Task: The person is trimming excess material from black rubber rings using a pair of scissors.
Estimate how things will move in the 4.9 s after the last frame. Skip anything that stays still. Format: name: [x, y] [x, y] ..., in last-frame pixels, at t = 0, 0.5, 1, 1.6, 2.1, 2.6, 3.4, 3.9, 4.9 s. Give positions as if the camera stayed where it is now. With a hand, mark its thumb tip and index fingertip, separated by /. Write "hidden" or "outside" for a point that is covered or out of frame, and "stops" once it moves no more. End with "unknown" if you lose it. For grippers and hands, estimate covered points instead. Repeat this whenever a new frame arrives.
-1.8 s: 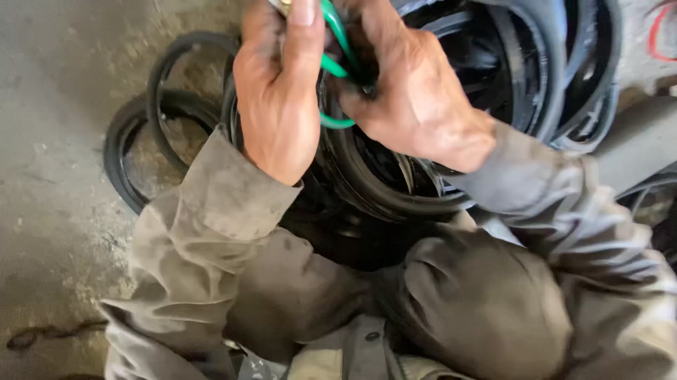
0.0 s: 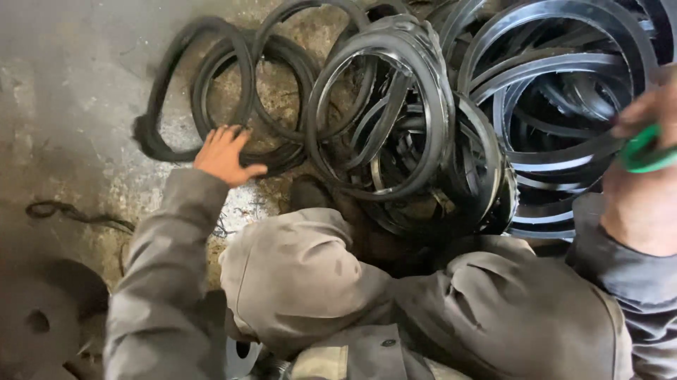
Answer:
green-handled scissors: [651, 146] [670, 102] outside outside outside outside outside outside outside
black rubber ring with ragged edge: [379, 112] [379, 112] [404, 97] hidden outside outside outside outside outside
left hand: [264, 170]/[246, 129] [376, 143]/[360, 106] [340, 81]/[336, 73] unknown
right hand: [653, 129]/[635, 133] [621, 118]/[674, 98] [653, 116]/outside outside [648, 120]/outside outside outside [653, 272]/outside [631, 251]/outside

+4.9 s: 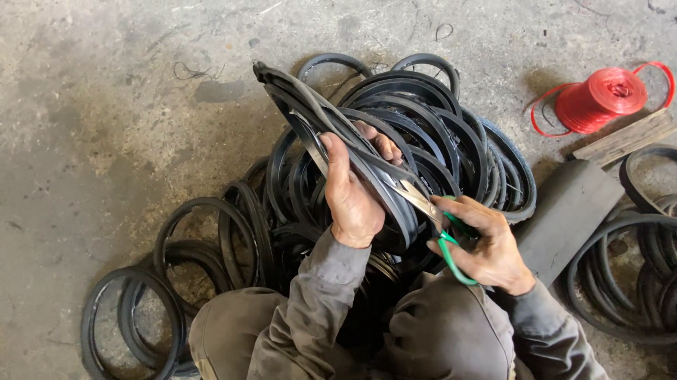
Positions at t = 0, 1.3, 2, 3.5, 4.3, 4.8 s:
green-handled scissors: [436, 220] [441, 216] [431, 221] [430, 211] [443, 213] [453, 221]
black rubber ring with ragged edge: [341, 153] [346, 154] [338, 165] [346, 155] [353, 163] [349, 163]
left hand: [320, 140]/[370, 134] [334, 154]/[386, 130] [287, 151]/[344, 134] [331, 153]/[381, 144] [304, 144]/[354, 128] [304, 145]/[351, 130]
right hand: [432, 247]/[430, 203] [444, 244]/[450, 200] [437, 245]/[439, 199] [431, 236]/[439, 197] [448, 237]/[453, 192] [466, 246]/[460, 203]

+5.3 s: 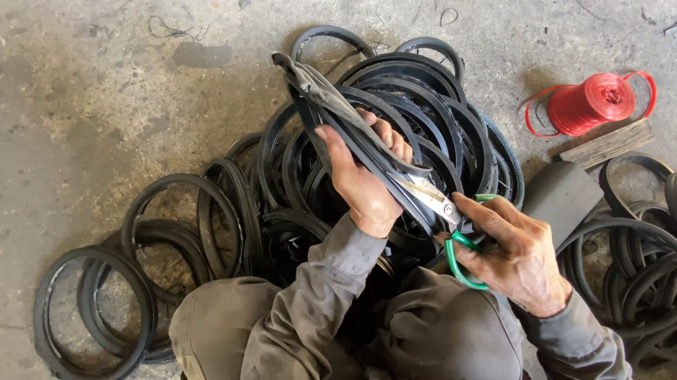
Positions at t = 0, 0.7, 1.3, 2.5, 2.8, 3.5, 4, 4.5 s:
green-handled scissors: [449, 213] [445, 208] [456, 203] [431, 211] [432, 212] [427, 203] [427, 192] [429, 201]
black rubber ring with ragged edge: [360, 150] [357, 149] [370, 149] [333, 145] [339, 144] [335, 152] [341, 153] [342, 163]
left hand: [315, 134]/[372, 120] [327, 136]/[381, 127] [353, 136]/[403, 130] [290, 131]/[350, 112] [306, 136]/[366, 121] [327, 144]/[378, 131] [347, 149]/[388, 140] [290, 122]/[347, 99]
right hand: [445, 241]/[457, 196] [439, 243]/[455, 194] [449, 240]/[462, 203] [427, 240]/[442, 195] [424, 242]/[442, 196] [423, 235]/[439, 191] [423, 226]/[436, 186] [433, 233]/[442, 191]

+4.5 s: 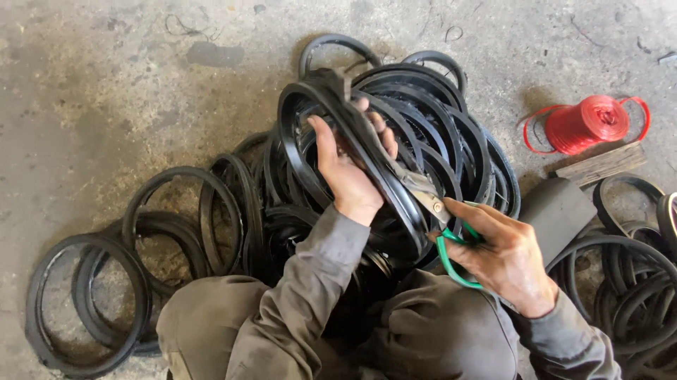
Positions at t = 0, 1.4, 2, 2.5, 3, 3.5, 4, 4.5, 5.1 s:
green-handled scissors: [437, 210] [430, 194] [443, 202] [465, 223] [477, 237] [466, 223] [464, 219] [461, 215] [462, 209]
black rubber ring with ragged edge: [354, 167] [349, 168] [360, 169] [371, 174] [373, 179] [378, 185] [377, 191] stops
left hand: [307, 122]/[365, 105] [343, 139]/[387, 135] [318, 112]/[366, 107] [327, 119]/[378, 103] [333, 122]/[390, 113] [355, 148]/[401, 132] [357, 154]/[410, 138] [359, 158]/[407, 141] [378, 165]/[424, 154]
right hand: [439, 242]/[450, 201] [430, 227]/[438, 197] [449, 230]/[454, 193] [459, 257]/[468, 201] [479, 284]/[481, 230] [462, 264]/[475, 214] [468, 257]/[475, 208] [471, 255]/[473, 204] [472, 249]/[474, 199]

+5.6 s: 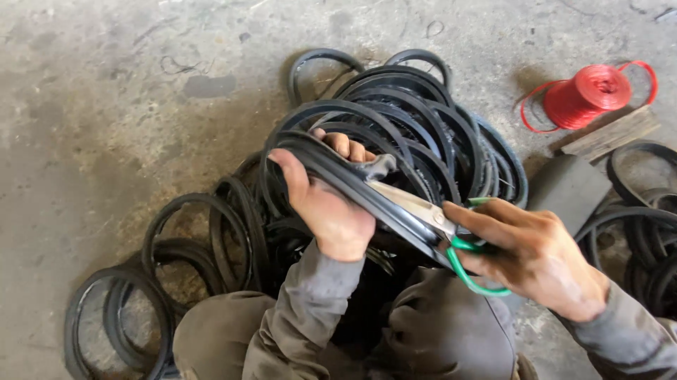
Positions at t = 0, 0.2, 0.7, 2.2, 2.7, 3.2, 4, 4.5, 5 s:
green-handled scissors: [440, 222] [442, 230] [429, 222] [425, 199] hidden hidden hidden [373, 201] [379, 209]
black rubber ring with ragged edge: [362, 198] [335, 194] [329, 196] [342, 194] [339, 144] [274, 131] [259, 164] [270, 177] [285, 176]
left hand: [269, 154]/[323, 136] [260, 166]/[321, 136] [272, 174]/[325, 138] [331, 168]/[367, 140] [335, 122]/[336, 100] [253, 107]/[251, 82] [86, 120]/[119, 68] [223, 162]/[275, 139] [244, 168]/[297, 147]
right hand: [456, 256]/[449, 208] [454, 263]/[450, 213] [440, 254]/[436, 208] [446, 240]/[440, 198] [373, 138]/[382, 119] [328, 92]/[327, 79] [345, 74]/[343, 62] [389, 225]/[377, 185] [387, 235]/[382, 194]

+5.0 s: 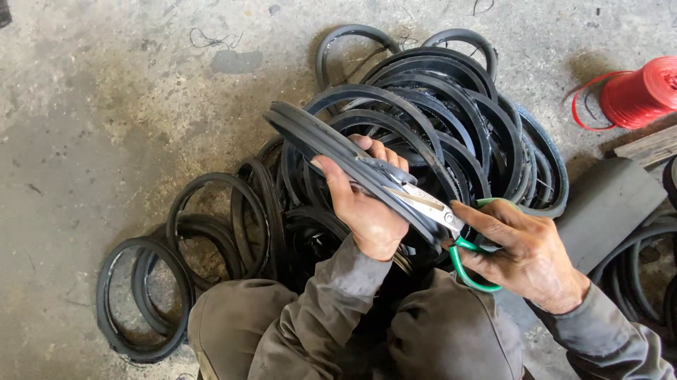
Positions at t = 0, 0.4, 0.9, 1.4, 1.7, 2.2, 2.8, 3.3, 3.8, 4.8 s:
green-handled scissors: [450, 220] [450, 217] [452, 210] [458, 207] [465, 218] [474, 232] [462, 225] [465, 221] [466, 214] [471, 203]
black rubber ring with ragged edge: [354, 175] [356, 177] [363, 179] [370, 181] [370, 181] [372, 189] [369, 185] [371, 181] [377, 178] [389, 177]
left hand: [314, 164]/[369, 145] [322, 168]/[376, 149] [343, 166]/[392, 152] [359, 170]/[409, 160] [309, 153]/[364, 133] [291, 162]/[354, 131] [312, 175]/[370, 143] [330, 178]/[386, 146] [352, 175]/[406, 148] [370, 164]/[417, 146]
right hand: [455, 248]/[456, 205] [458, 252]/[457, 203] [461, 247]/[462, 197] [467, 244]/[468, 196] [475, 248]/[473, 202] [487, 260]/[483, 212] [474, 261]/[470, 209] [478, 258]/[473, 206] [479, 254]/[476, 199] [486, 239]/[483, 189]

